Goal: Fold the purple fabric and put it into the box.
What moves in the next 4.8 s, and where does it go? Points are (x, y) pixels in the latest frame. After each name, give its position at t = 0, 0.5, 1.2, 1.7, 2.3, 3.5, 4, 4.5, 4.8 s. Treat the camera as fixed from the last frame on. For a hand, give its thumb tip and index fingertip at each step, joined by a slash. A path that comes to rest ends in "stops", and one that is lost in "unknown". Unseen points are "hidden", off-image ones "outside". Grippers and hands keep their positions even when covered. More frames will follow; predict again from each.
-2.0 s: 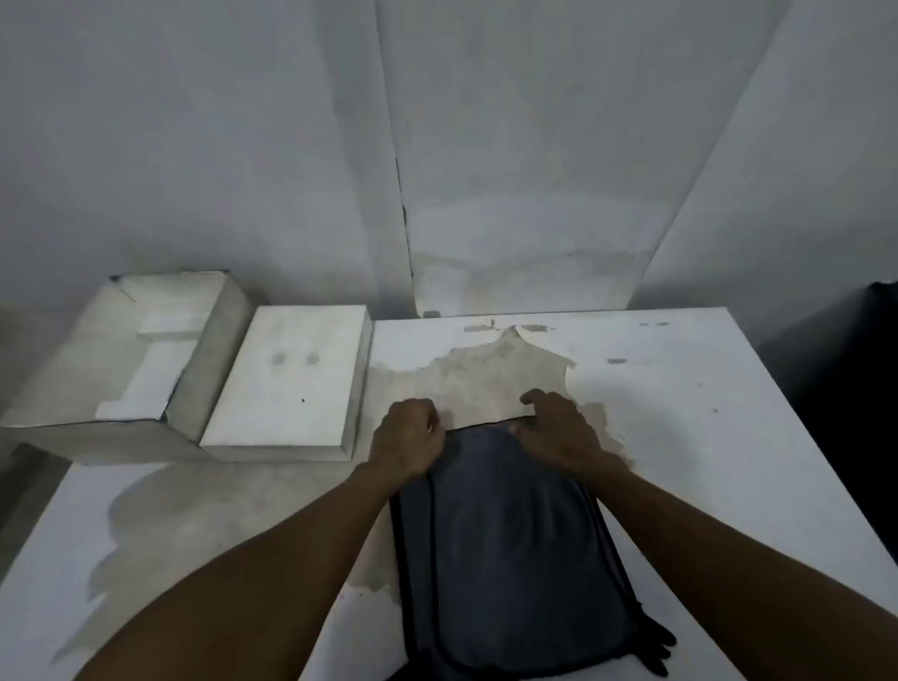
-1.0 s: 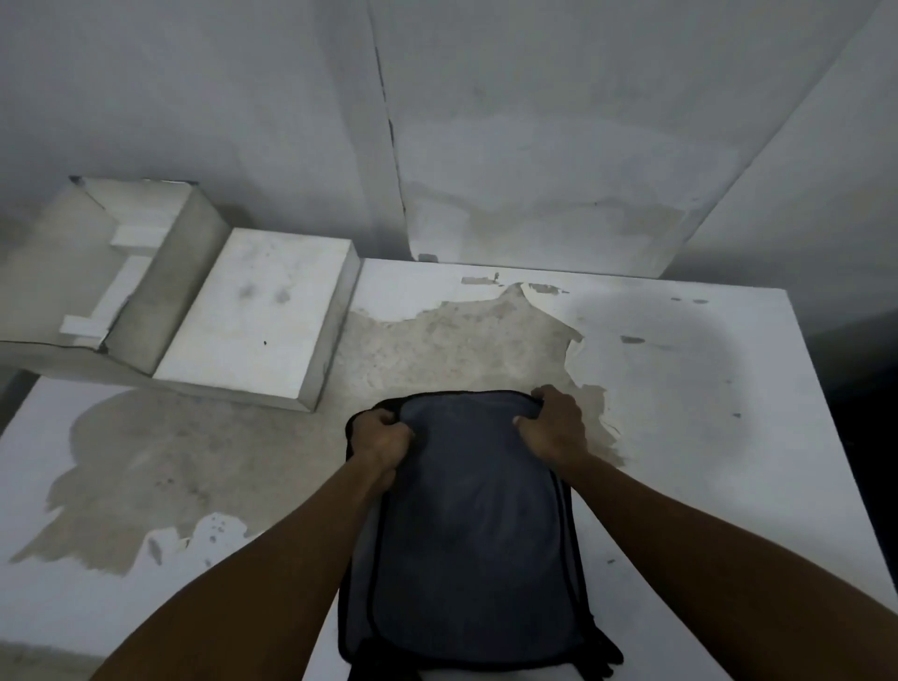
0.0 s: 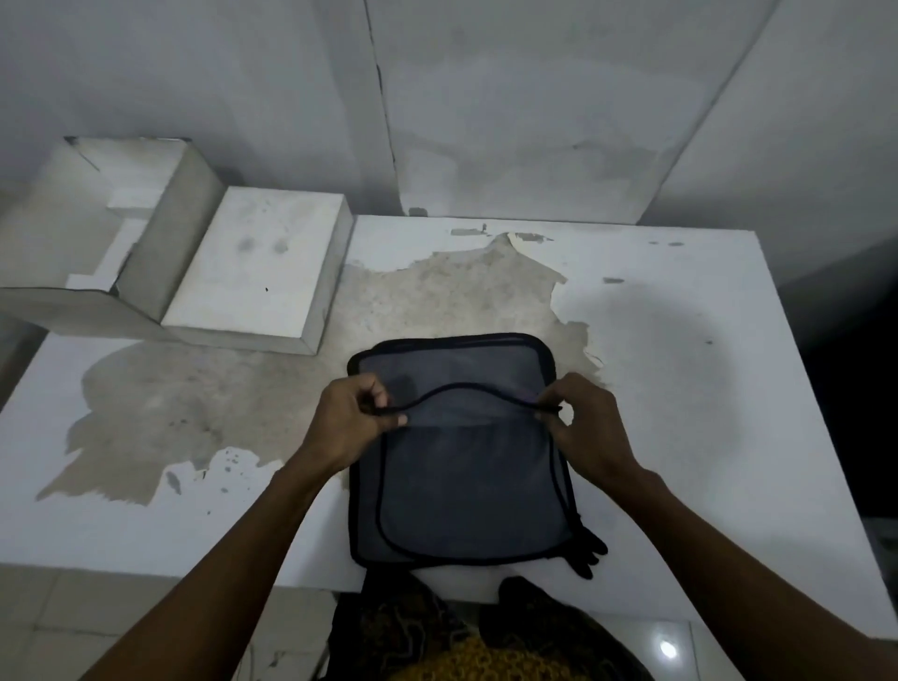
purple and grey cloth: (471, 466) (472, 474) (475, 493) (478, 496) (472, 470) (464, 445) (467, 473) (465, 480) (467, 482)
left hand: (404, 423)/(381, 415) (382, 520)/(384, 509) (413, 563)/(391, 560) (397, 439)/(391, 417) (377, 419)/(380, 417) (380, 410)/(386, 403) (362, 479)/(370, 471) (357, 512)/(372, 504) (366, 502)/(372, 496)
right hand: (546, 413)/(540, 407) (584, 514)/(571, 512) (587, 550)/(585, 553) (552, 443)/(555, 422) (555, 419)/(557, 420) (541, 425)/(539, 394) (568, 462)/(557, 454) (578, 494)/(563, 487) (578, 488)/(563, 485)

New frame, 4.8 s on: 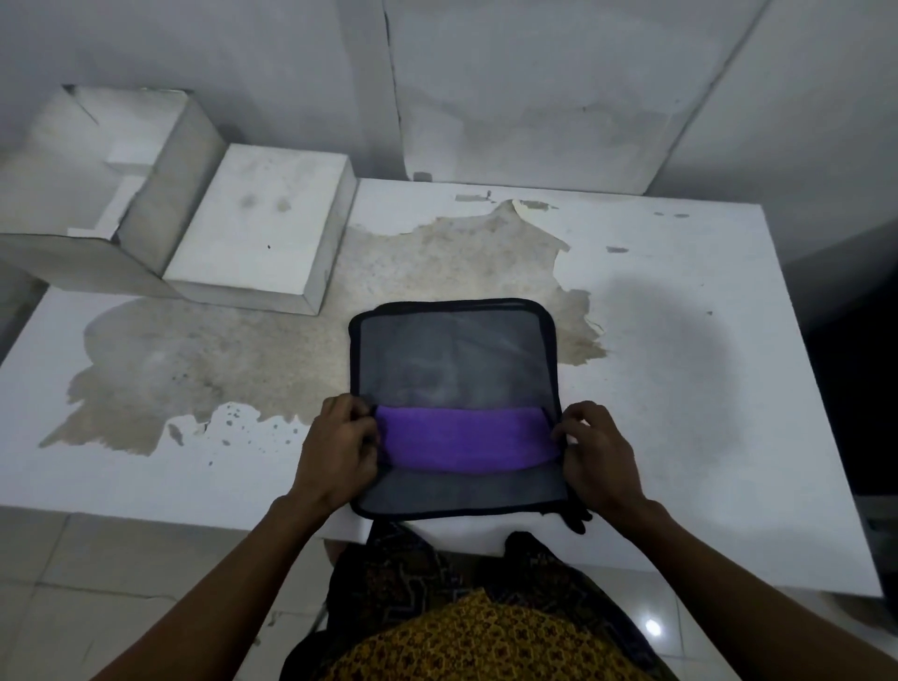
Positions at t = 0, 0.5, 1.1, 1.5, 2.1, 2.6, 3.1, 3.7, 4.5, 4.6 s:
purple and grey cloth: (466, 438) (471, 441) (479, 444) (468, 433) (422, 326) (331, 281) (201, 213) (81, 162) (83, 166) (97, 181)
left hand: (365, 454)/(372, 449) (446, 448)/(446, 395) (467, 439)/(464, 421) (483, 421)/(478, 402) (428, 265)/(415, 222) (303, 246)/(295, 187) (165, 183)/(170, 145) (85, 167)/(80, 118) (68, 163)/(51, 131) (42, 142)/(14, 111)
right hand: (574, 446)/(559, 443) (496, 446)/(504, 395) (504, 446)/(513, 389) (510, 412)/(506, 372) (444, 310)/(452, 243) (371, 235)/(335, 199) (241, 161)/(229, 169) (96, 113)/(128, 145) (93, 168)/(101, 163) (105, 179)/(110, 167)

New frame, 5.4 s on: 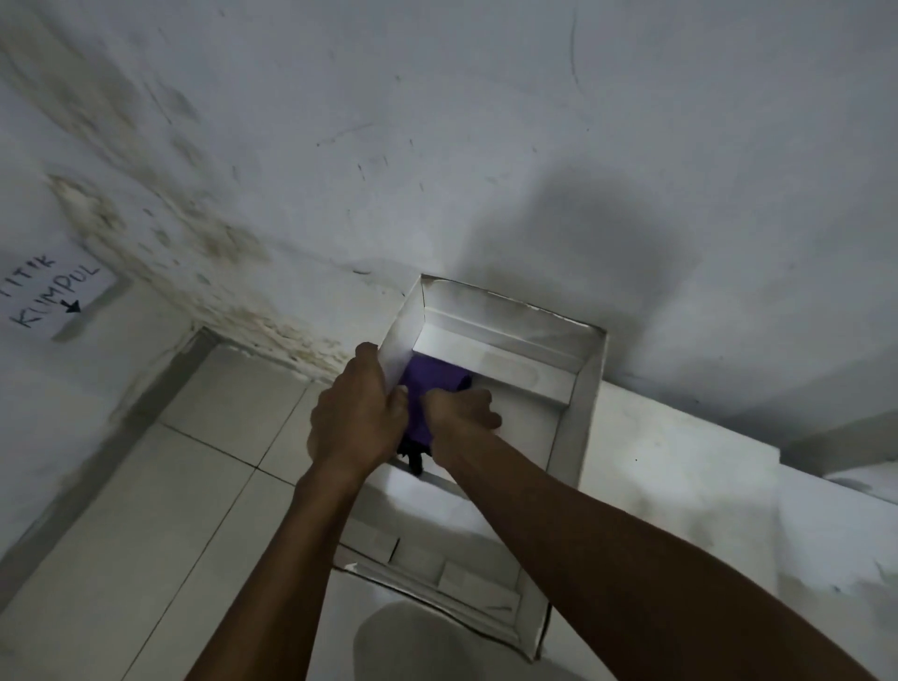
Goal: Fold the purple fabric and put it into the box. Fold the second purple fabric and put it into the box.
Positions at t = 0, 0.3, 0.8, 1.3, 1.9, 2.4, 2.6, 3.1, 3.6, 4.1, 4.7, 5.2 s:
purple and grey cloth: (425, 396) (428, 398) (426, 403) (440, 426) stops
left hand: (404, 379)/(381, 360) (402, 380)/(382, 362) (402, 386)/(380, 357) (509, 446)/(501, 371) outside outside outside outside outside outside outside outside
right hand: (424, 399)/(460, 399) (431, 414)/(462, 387) (436, 422)/(460, 397) (560, 479)/(551, 448) outside outside outside outside outside outside outside outside

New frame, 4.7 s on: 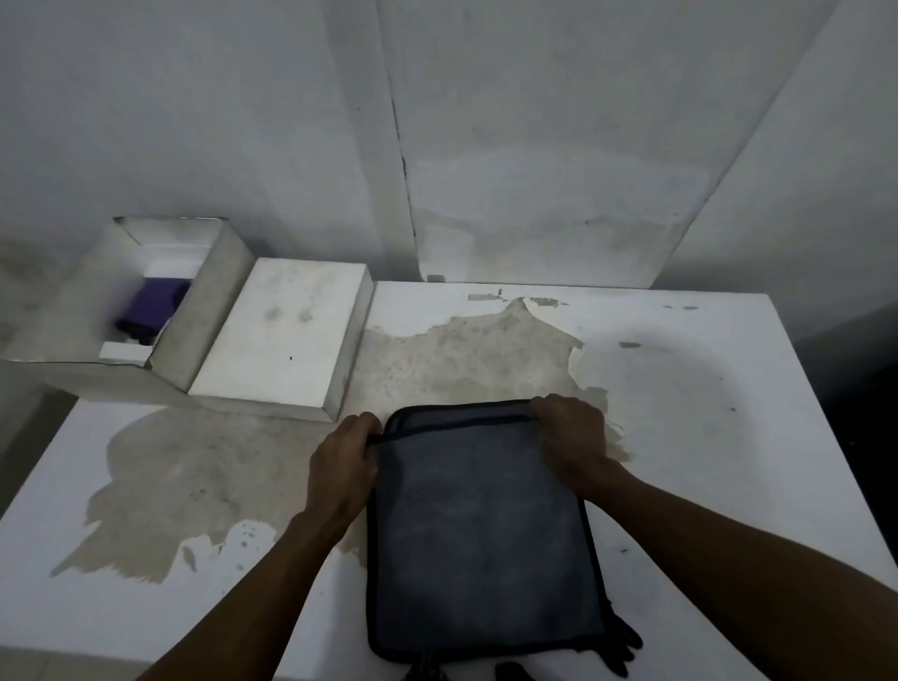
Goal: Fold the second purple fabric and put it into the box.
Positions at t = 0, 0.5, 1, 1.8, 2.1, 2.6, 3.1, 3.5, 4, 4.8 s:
purple and grey cloth: (480, 536) (482, 537) (482, 553) (485, 582) (482, 583) (486, 585) (481, 524) (481, 535) (481, 556) (492, 558)
left hand: (368, 443)/(378, 439) (366, 444)/(374, 438) (367, 484)/(379, 478) (374, 657)/(382, 662) (388, 639)/(387, 635) (378, 556)/(379, 545) (374, 492)/(379, 485) (367, 516)/(370, 506) (364, 585)/(371, 570) (482, 550)/(481, 511)
right hand: (551, 420)/(539, 423) (538, 431)/(534, 428) (571, 481)/(556, 470) (608, 648)/(596, 642) (572, 629)/(586, 632) (570, 529)/(576, 519) (572, 474)/(574, 466) (589, 506)/(581, 490) (613, 583)/(599, 582) (537, 550)/(542, 527)

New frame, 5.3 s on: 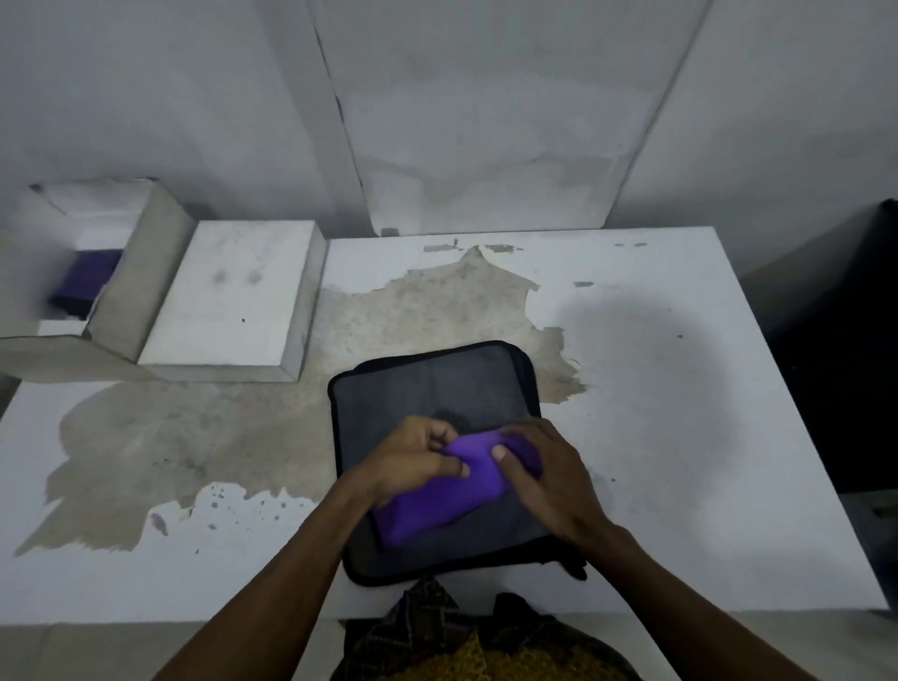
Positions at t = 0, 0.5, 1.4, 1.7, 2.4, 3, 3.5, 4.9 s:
purple and grey cloth: (452, 486) (418, 424) (226, 378) (149, 339) outside (43, 268) (36, 325) (48, 320)
left hand: (466, 473)/(464, 461) (427, 365)/(436, 344) (237, 287)/(248, 297) (165, 309)/(155, 261) outside outside outside outside
right hand: (497, 446)/(499, 431) (454, 389)/(450, 339) (215, 398)/(234, 336) (186, 329)/(197, 289) outside/(26, 263) (62, 272)/(77, 254) (64, 320)/(36, 328) (19, 277)/(31, 264)

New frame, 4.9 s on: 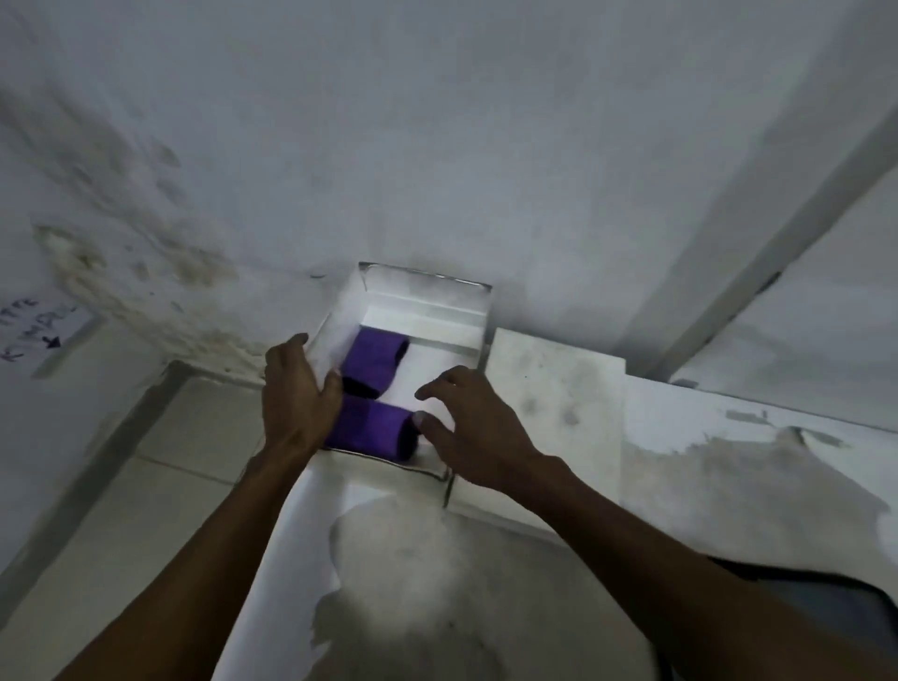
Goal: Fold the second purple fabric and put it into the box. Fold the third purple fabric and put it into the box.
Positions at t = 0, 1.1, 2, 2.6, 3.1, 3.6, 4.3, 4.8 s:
purple and grey cloth: (821, 618) (821, 618) outside outside outside outside outside outside
left hand: (335, 371)/(304, 338) (724, 644)/(718, 616) outside (753, 601)/(788, 601) (729, 667)/outside outside outside outside
right hand: (419, 409)/(419, 388) outside outside/(853, 608) outside outside outside outside outside

